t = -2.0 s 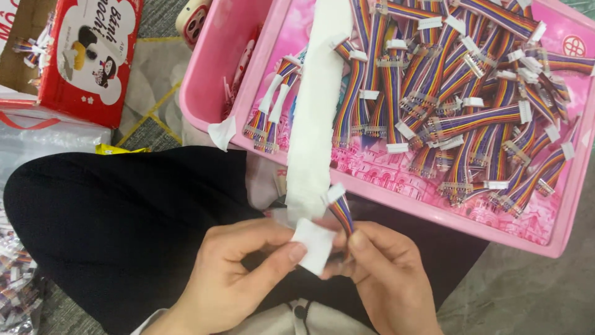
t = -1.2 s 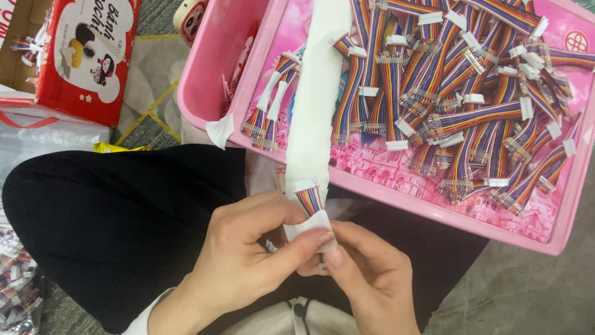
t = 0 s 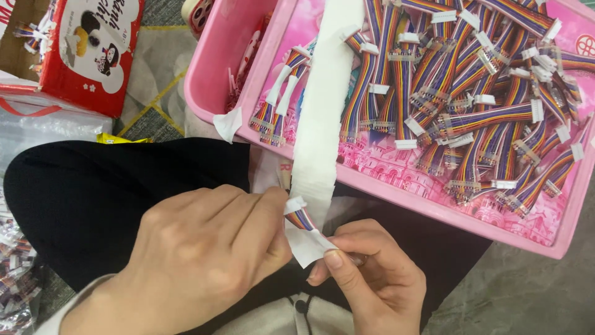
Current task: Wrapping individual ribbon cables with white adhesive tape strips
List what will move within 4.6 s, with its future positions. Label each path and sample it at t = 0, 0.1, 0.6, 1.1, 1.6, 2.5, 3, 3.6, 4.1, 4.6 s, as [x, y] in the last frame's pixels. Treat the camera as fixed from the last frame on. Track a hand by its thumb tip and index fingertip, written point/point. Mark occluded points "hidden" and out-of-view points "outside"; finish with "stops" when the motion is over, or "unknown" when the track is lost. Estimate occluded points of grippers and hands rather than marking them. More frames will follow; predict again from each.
rainbow ribbon cable: [316, 233] [315, 232] [325, 218] [311, 220] [323, 228] [324, 259] [313, 254] [313, 273] [265, 126] [277, 85]
white tape piece: [308, 246] [306, 245] [311, 241] [295, 230] [313, 225] [320, 260] [312, 254] [314, 273] [270, 141] [277, 85]
left hand: [272, 209]/[275, 194] [278, 209]/[276, 187] [319, 205]/[323, 184] [324, 239]/[325, 197] [271, 224]/[286, 240] [312, 279]/[297, 274] [306, 263]/[297, 257] [309, 267]/[296, 263] [273, 136]/[257, 44] [266, 58]/[275, 39]
right hand: [331, 259]/[331, 244] [328, 259]/[327, 244] [325, 254]/[324, 242] [323, 255]/[324, 243] [337, 253]/[344, 238] [326, 275]/[318, 258] [326, 267]/[322, 252] [319, 287]/[307, 276] [376, 200]/[402, 178] [470, 163]/[495, 139]

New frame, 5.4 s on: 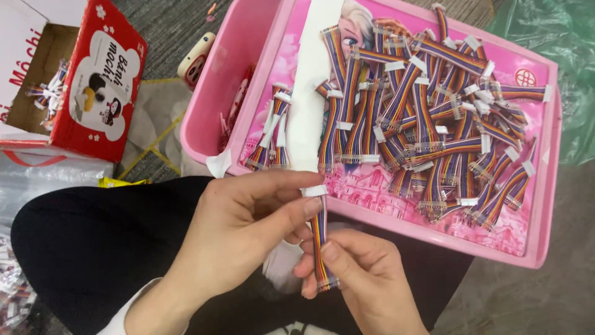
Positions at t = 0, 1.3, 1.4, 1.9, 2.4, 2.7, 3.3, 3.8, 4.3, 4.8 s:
rainbow ribbon cable: [320, 238] [312, 231] [311, 231] [301, 228] [297, 228] [297, 233] [302, 231] [308, 234] stops
left hand: [309, 214]/[321, 185] [258, 225]/[263, 210] [267, 228]/[267, 196] [316, 272]/[319, 257] [290, 215]/[292, 198] [293, 219]/[289, 212] [175, 180]/[182, 182] [110, 206]/[89, 197] [269, 230]/[269, 219] [278, 225]/[280, 214]
right hand: [331, 247]/[307, 246] [317, 240]/[305, 240] [314, 240]/[305, 243] [308, 241]/[298, 232] [301, 245]/[294, 232] [299, 248]/[293, 232] [305, 245]/[298, 235] [312, 241]/[301, 242] [322, 232]/[311, 235] [317, 231]/[305, 231]

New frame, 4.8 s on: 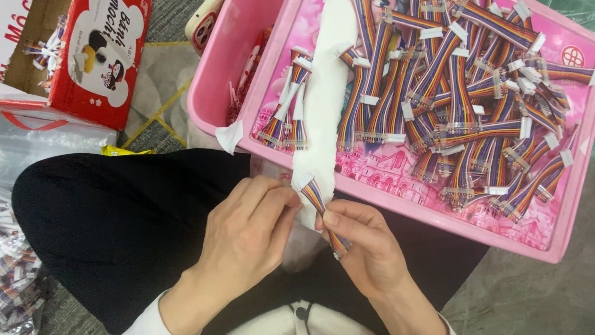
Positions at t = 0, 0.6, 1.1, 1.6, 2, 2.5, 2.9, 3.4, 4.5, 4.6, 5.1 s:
rainbow ribbon cable: [324, 217] [331, 212] [337, 224] [345, 270] [344, 236] [321, 232] [315, 225] [307, 244] [325, 268] [322, 269] [320, 255]
white tape piece: hidden hidden [320, 309] [305, 264] [312, 251] [315, 239] [308, 226] [312, 225] [325, 268] [320, 271] [320, 255]
left hand: [291, 211]/[294, 199] [294, 217]/[298, 206] [303, 310]/[292, 296] [303, 266]/[290, 242] [293, 253]/[301, 256] [323, 242]/[311, 247] [315, 236]/[297, 238] [288, 283]/[315, 239] [306, 279]/[312, 273] [308, 274]/[311, 267] [309, 264]/[312, 248]
right hand: [332, 218]/[319, 217] [340, 215]/[325, 218] [348, 229]/[339, 223] [353, 273]/[344, 286] [351, 246]/[332, 235] [329, 257]/[322, 228] [330, 249]/[329, 230] [322, 265]/[327, 252] [331, 281]/[321, 261] [334, 279]/[335, 267] [332, 264]/[327, 259]

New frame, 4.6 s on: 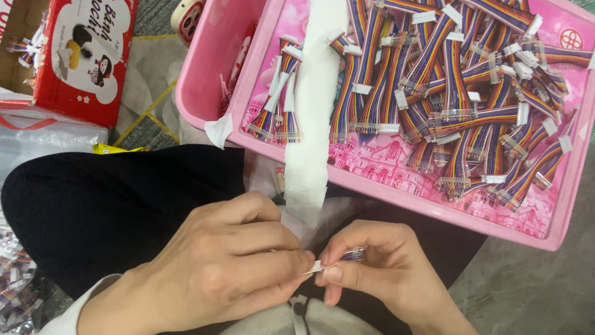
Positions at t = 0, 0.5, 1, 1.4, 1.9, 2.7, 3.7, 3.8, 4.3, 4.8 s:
rainbow ribbon cable: [316, 265] [314, 251] [311, 273] [308, 245] [261, 99] [249, 93] stops
white tape piece: [314, 267] [314, 251] [311, 273] [311, 246] [261, 99] [249, 93] stops
rainbow ribbon cable: [456, 76] [456, 76] [456, 76] [456, 76] [456, 76] [531, 106] [305, 240] [298, 238] stops
left hand: [302, 271]/[304, 264] [303, 260]/[305, 244] [308, 269]/[289, 265] [309, 257]/[318, 250] [254, 75]/[247, 101] [245, 95]/[242, 81] [308, 214]/[329, 175] [302, 213]/[322, 180] [303, 211]/[318, 183] [293, 247]/[307, 244]
right hand: [329, 275]/[331, 263] [327, 259]/[322, 254] [317, 284]/[308, 270] [315, 260]/[300, 261] [364, 209]/[352, 205] [532, 170]/[535, 155] [313, 240]/[286, 247] [309, 255]/[287, 260] [308, 257]/[290, 268] [318, 255]/[305, 251]

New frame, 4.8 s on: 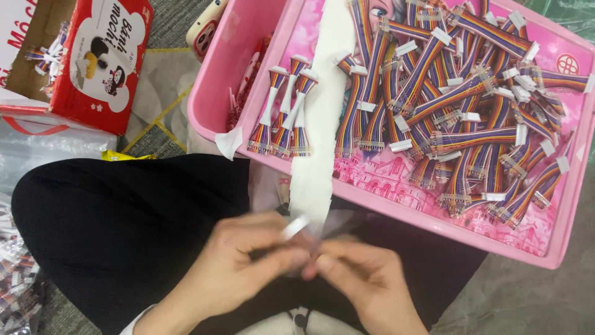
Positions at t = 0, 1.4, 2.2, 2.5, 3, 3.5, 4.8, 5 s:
rainbow ribbon cable: [309, 246] [326, 205] [349, 228] [318, 236] [312, 224] [311, 248] [315, 258] [308, 261]
white tape piece: hidden [306, 254] [307, 254] [315, 251] [309, 234] [307, 232] [315, 258] [307, 261]
left hand: [301, 257]/[314, 254] [300, 297]/[309, 278] [294, 265]/[306, 255] [321, 256]/[316, 257] [318, 250]/[305, 248] [277, 243]/[305, 257] [299, 264]/[303, 254] [300, 263]/[294, 259]
right hand: [323, 266]/[311, 261] [334, 222]/[321, 222] [359, 249]/[338, 243] [328, 260]/[319, 234] [329, 261]/[326, 237] [328, 269]/[329, 255] [329, 270]/[320, 260] [317, 270]/[314, 257]

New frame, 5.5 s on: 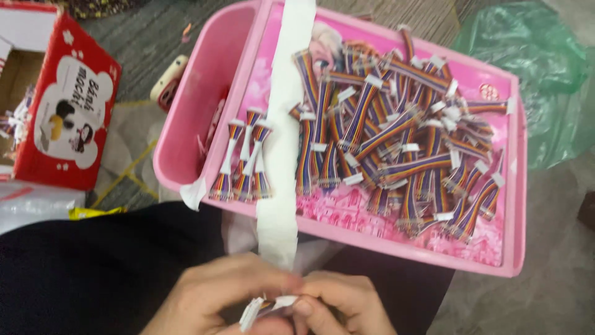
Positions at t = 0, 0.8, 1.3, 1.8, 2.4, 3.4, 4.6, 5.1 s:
rainbow ribbon cable: [279, 303] [238, 152] stops
white tape piece: [284, 301] [238, 152] stops
rainbow ribbon cable: [360, 114] [371, 92] [289, 244] [275, 266] [305, 250] [305, 232] [311, 261] [282, 253]
left hand: [286, 327]/[292, 290] [217, 154]/[211, 159] [274, 241]/[289, 202] [273, 253]/[287, 203] [263, 248]/[263, 235] [263, 276]/[260, 258] [268, 277]/[276, 275] [284, 265]/[286, 274]
right hand: [302, 305]/[290, 305] [387, 118]/[384, 99] [312, 245]/[286, 225] [282, 284]/[261, 300] [310, 264]/[300, 263] [313, 244]/[303, 244] [322, 272]/[299, 266] [301, 280]/[292, 253]

